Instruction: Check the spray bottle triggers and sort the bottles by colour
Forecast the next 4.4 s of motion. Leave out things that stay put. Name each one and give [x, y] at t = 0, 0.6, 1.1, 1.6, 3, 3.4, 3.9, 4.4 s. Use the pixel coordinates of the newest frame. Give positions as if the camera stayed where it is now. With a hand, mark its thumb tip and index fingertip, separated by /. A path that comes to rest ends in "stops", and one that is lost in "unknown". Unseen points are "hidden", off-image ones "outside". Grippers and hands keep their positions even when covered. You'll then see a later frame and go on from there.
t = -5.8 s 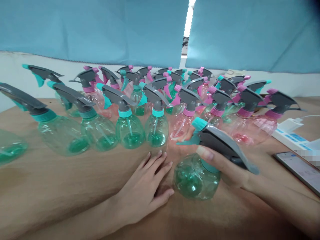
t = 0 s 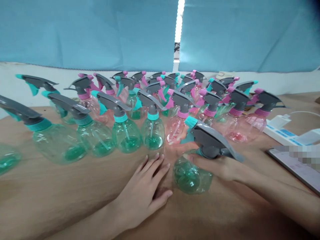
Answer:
green spray bottle with grey and teal trigger: [198, 162] [196, 161] [196, 161] [195, 162] [198, 163] [194, 164] [130, 204] outside
left hand: [170, 191]/[170, 166] [171, 192]/[170, 167] [171, 192]/[171, 167] [170, 193]/[170, 167] [169, 188]/[170, 167] [171, 188]/[169, 160] [146, 232]/[131, 181] outside

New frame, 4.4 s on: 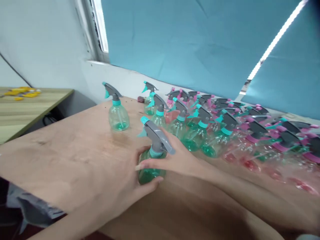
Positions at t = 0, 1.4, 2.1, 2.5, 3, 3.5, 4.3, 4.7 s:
green spray bottle with grey and teal trigger: [154, 157] [138, 112] stops
green spray bottle with grey and teal trigger: [158, 117] [156, 121] [182, 150] [223, 164] [254, 176] [257, 171] [264, 174] [263, 173]
left hand: [153, 172]/[147, 146] [139, 124]/[132, 110] [186, 171]/[179, 141] [232, 191]/[221, 154] [268, 209]/[249, 162] [239, 203]/[231, 164] [231, 197]/[223, 166] [228, 196]/[222, 167]
right hand: [141, 167]/[143, 133] [154, 106]/[158, 102] [186, 135]/[183, 126] [256, 182]/[242, 158] [267, 159]/[259, 152] [254, 154]/[245, 148] [263, 154]/[263, 162] [261, 157]/[253, 160]

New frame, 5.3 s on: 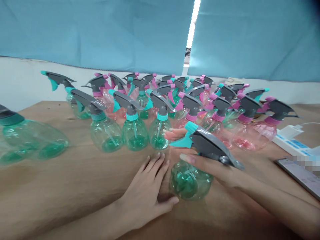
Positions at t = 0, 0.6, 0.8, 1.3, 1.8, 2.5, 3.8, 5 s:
left hand: [176, 201]/[170, 164] [176, 200]/[172, 164] [176, 201]/[172, 164] [177, 201]/[171, 164] [169, 190]/[169, 162] [169, 185]/[168, 162] stops
right hand: [181, 157]/[172, 158] [182, 159]/[171, 157] [184, 159]/[172, 156] [186, 157]/[179, 160] [189, 155]/[187, 165] [187, 153]/[173, 135] [188, 154]/[178, 157] unknown

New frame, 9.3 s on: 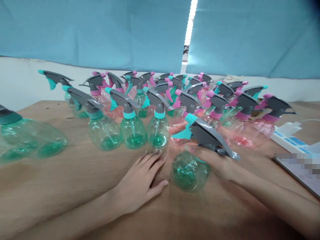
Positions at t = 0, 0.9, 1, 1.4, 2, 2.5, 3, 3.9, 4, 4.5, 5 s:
green spray bottle with grey and teal trigger: [195, 160] [195, 160] [195, 160] [196, 160] [196, 159] [180, 172] [87, 187] [48, 144] [51, 142] [64, 134] [56, 137]
left hand: [167, 183]/[167, 160] [166, 182]/[166, 160] [166, 182]/[166, 160] [167, 181]/[166, 160] [166, 181]/[167, 160] [178, 207]/[169, 160] [104, 216]/[96, 165] [64, 212]/[63, 180] [66, 211]/[66, 180] [68, 210]/[71, 181] [67, 209]/[71, 181]
right hand: [184, 146]/[176, 142] [187, 149]/[182, 152] unknown

